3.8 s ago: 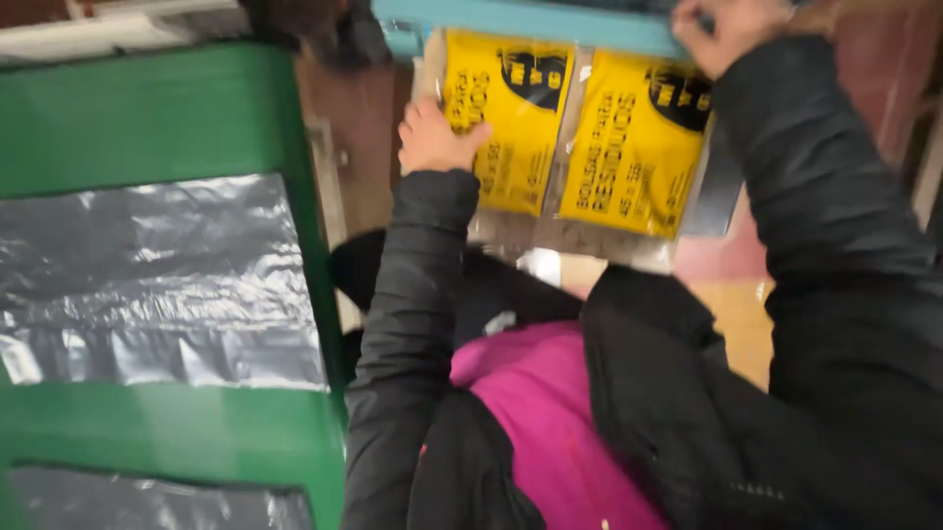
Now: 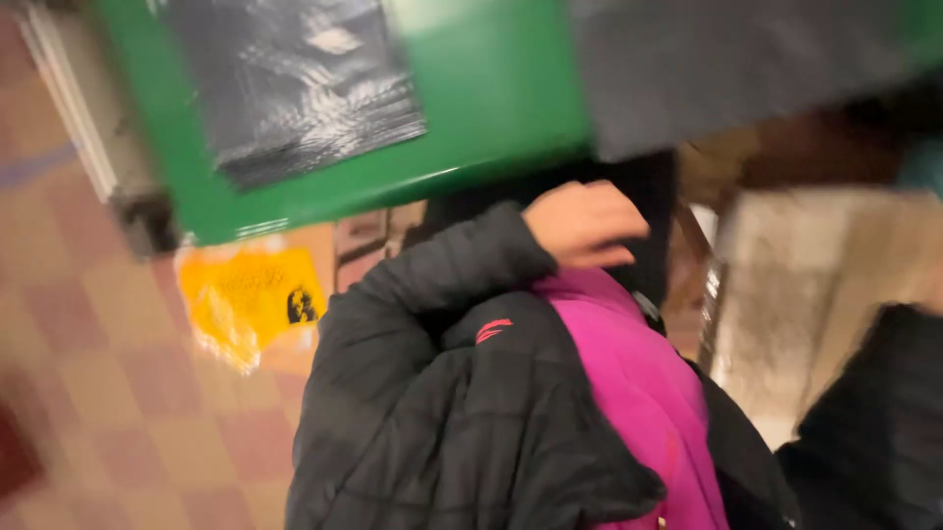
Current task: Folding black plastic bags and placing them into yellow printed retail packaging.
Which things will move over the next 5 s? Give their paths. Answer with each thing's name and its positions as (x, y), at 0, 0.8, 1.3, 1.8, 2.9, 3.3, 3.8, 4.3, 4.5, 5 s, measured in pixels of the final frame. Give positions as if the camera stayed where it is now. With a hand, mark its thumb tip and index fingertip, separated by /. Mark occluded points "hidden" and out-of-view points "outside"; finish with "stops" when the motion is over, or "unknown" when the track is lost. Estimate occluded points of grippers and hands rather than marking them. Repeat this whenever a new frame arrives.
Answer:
stack of black plastic bags: (302, 74) (265, 33) (282, 32) outside (358, 19) (357, 45) (355, 47) (439, 47) (412, 58) (381, 73)
left hand: (618, 254)/(633, 227) (306, 158)/(295, 143) (316, 215)/(305, 199) outside (266, 4)/(271, 13) (287, 3)/outside (353, 144)/(341, 123) (361, 35)/(364, 71) (343, 52)/(328, 72) (641, 110)/(659, 90)

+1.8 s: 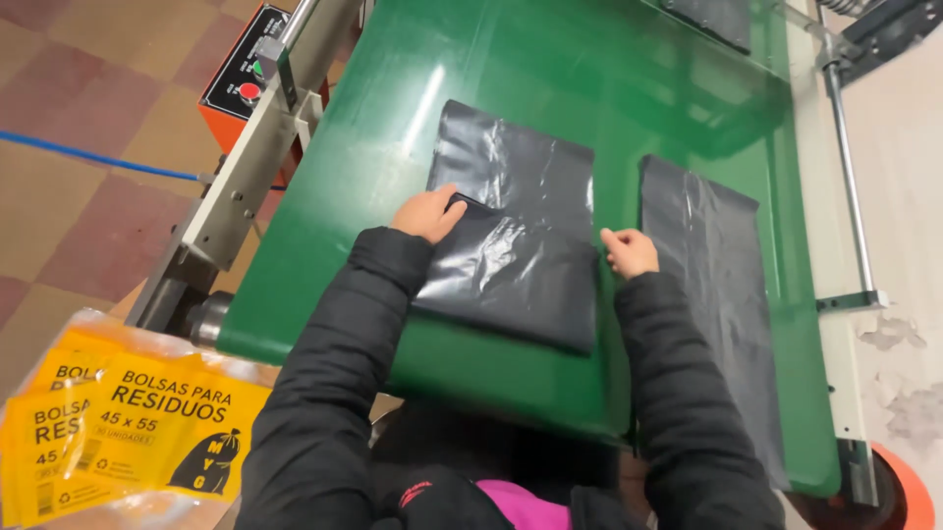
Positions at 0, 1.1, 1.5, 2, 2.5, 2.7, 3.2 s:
stack of black plastic bags: (511, 236) (506, 272) (505, 290) (502, 289) (534, 316) (520, 313) (513, 317)
left hand: (464, 207)/(455, 197) (435, 215)/(428, 218) (472, 235)/(469, 217) (450, 346)/(449, 325) (485, 274)/(462, 291) (491, 286)/(465, 287) (667, 443)/(683, 437)
right hand: (604, 231)/(612, 239) (593, 297)/(583, 288) (547, 299)/(544, 260) (520, 343)/(524, 304) (586, 354)/(572, 338) (590, 402)/(571, 386) (662, 482)/(668, 459)

